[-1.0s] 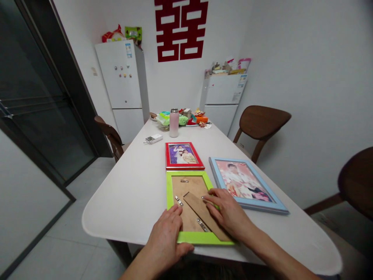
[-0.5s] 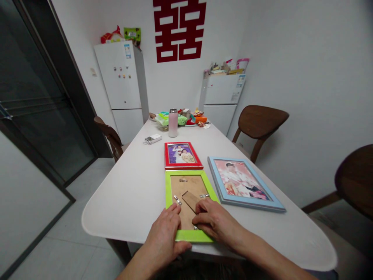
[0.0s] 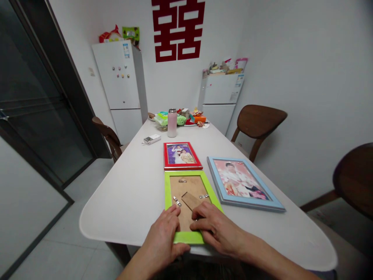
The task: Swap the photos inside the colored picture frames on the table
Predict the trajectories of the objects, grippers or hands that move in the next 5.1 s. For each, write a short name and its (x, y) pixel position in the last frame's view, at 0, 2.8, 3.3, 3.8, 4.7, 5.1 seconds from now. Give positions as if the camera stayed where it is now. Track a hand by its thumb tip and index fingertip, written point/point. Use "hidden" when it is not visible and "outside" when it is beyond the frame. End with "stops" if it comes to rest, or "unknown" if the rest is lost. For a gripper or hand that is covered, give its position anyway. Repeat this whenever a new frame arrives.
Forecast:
lime green picture frame: (192, 204) (195, 172) (249, 172) (252, 178) (245, 183) (245, 183)
red picture frame: (181, 154) (181, 154) (181, 154) (181, 154) (177, 156) (181, 166)
purple wedding photo: (181, 154) (181, 154) (181, 154) (181, 154) (183, 153) (185, 162)
right hand: (202, 227)/(190, 230) (218, 191)/(213, 181) (284, 181)/(280, 165) (281, 183)/(274, 173) (203, 177)/(199, 168) (197, 166)/(189, 163)

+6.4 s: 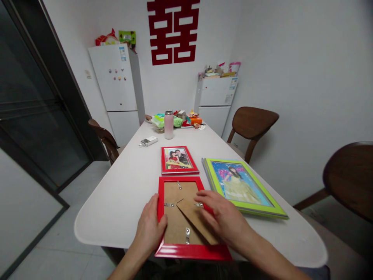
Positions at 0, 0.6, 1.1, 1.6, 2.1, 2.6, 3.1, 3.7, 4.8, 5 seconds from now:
red picture frame: (188, 214) (185, 211) (185, 211) (185, 211) (185, 211) (185, 211) (185, 211) (185, 211) (189, 208) (187, 206)
brown backing board with stand: (188, 212) (184, 210) (184, 210) (184, 210) (184, 210) (184, 210) (184, 205) (139, 208) (123, 211) (123, 211)
purple wedding photo: hidden hidden hidden hidden hidden hidden hidden (185, 208) (177, 194) (153, 198)
right hand: (200, 210)/(190, 202) (197, 198)/(191, 198) (168, 200)/(166, 204) (177, 187)/(177, 191) (187, 211)/(176, 203) (188, 216)/(186, 204) (189, 210)/(186, 200) (206, 212)/(205, 199) (202, 202)/(205, 183) (205, 202)/(205, 186)

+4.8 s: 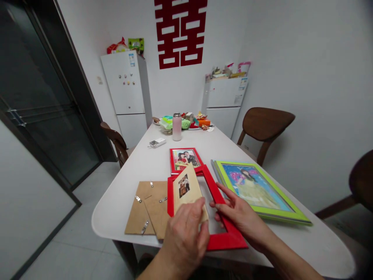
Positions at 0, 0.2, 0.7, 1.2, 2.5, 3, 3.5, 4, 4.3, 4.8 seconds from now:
brown backing board with stand: (149, 208) (149, 208) (149, 208) (149, 208) (149, 208) (149, 208) (145, 209) (189, 207) (194, 206) (193, 206)
purple wedding photo: (189, 193) (165, 197) (165, 206) (163, 196) (197, 204) (196, 206) (196, 208) hidden hidden hidden
left hand: (202, 221)/(207, 198) (154, 208)/(146, 187) (141, 224)/(141, 207) (169, 218)/(173, 193) (187, 231)/(185, 207) (186, 232)/(186, 207) (137, 242)/(139, 217) (188, 241)/(185, 212) (194, 236)/(189, 212) (198, 256)/(188, 215)
right hand: (215, 201)/(216, 184) (217, 203)/(216, 187) (218, 212)/(216, 209) (171, 192)/(166, 185) (211, 191)/(205, 182) (206, 192)/(205, 186) (151, 239)/(149, 214) (209, 231)/(200, 214) (212, 231)/(204, 214) (206, 202)/(204, 198)

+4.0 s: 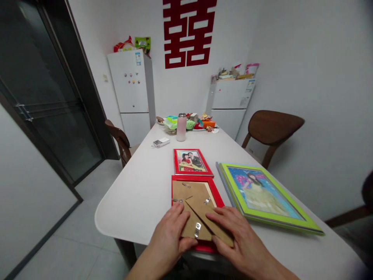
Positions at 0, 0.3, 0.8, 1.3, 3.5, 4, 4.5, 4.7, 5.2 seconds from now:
red picture frame: (201, 212) (201, 212) (201, 212) (201, 212) (193, 207) (202, 196) (239, 167) (274, 172) (282, 190)
brown backing board with stand: (195, 209) (200, 208) (198, 208) (198, 208) (195, 206) (205, 194) hidden hidden hidden
purple wedding photo: hidden hidden hidden hidden hidden hidden (235, 165) (268, 170) (278, 188)
left hand: (193, 244)/(190, 214) (199, 239)/(194, 214) (203, 260)/(193, 217) (200, 259)/(192, 219) unknown
right hand: (216, 235)/(206, 216) (218, 235)/(210, 217) (211, 205)/(209, 201) (210, 221)/(200, 216) (197, 177)/(192, 174) (242, 185)/(236, 177) (272, 193)/(262, 179) (310, 181)/(300, 166) (303, 193)/(290, 183)

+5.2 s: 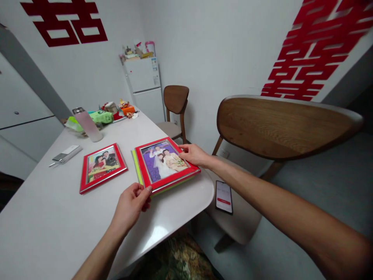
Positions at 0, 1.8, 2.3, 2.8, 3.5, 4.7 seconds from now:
red picture frame: (103, 165) (93, 222) (56, 215) (95, 232) (93, 236) (93, 236)
brown backing board with stand: hidden hidden (56, 214) (93, 230) (95, 233) (95, 233)
photo of couple in red dress and dark suit: (103, 163) (94, 220) hidden hidden hidden hidden
right hand: (178, 156)/(173, 150) (120, 218)/(119, 195) (77, 243)/(88, 204) (98, 247)/(91, 233) (120, 211)/(117, 213) (97, 264)/(88, 270)

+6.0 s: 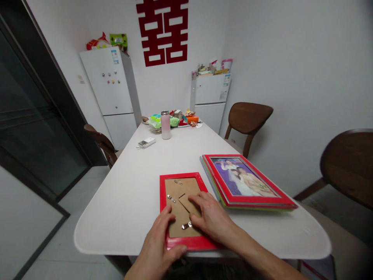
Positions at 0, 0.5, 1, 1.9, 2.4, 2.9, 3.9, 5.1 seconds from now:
red picture frame: (188, 208) (188, 208) (188, 208) (185, 207) (185, 209) (179, 210) stops
brown backing board with stand: (186, 206) (152, 207) (136, 213) (113, 217) (113, 217) (113, 217) (113, 217) (120, 221)
photo of couple in red dress and dark suit: hidden (186, 207) (186, 207) (157, 194) (151, 209) (151, 203) (185, 204) (181, 207)
left hand: (181, 243)/(175, 218) (142, 205)/(142, 201) (125, 208)/(122, 201) (157, 215)/(153, 191) (130, 226)/(130, 209) (157, 230)/(158, 202) (169, 222)/(167, 201) (119, 251)/(119, 222)
right hand: (192, 213)/(188, 199) (199, 207)/(196, 194) (206, 205)/(202, 187) (200, 196)/(198, 180) (198, 201)/(195, 191) (156, 196)/(152, 192) (193, 190)/(186, 182) (129, 255)/(131, 223)

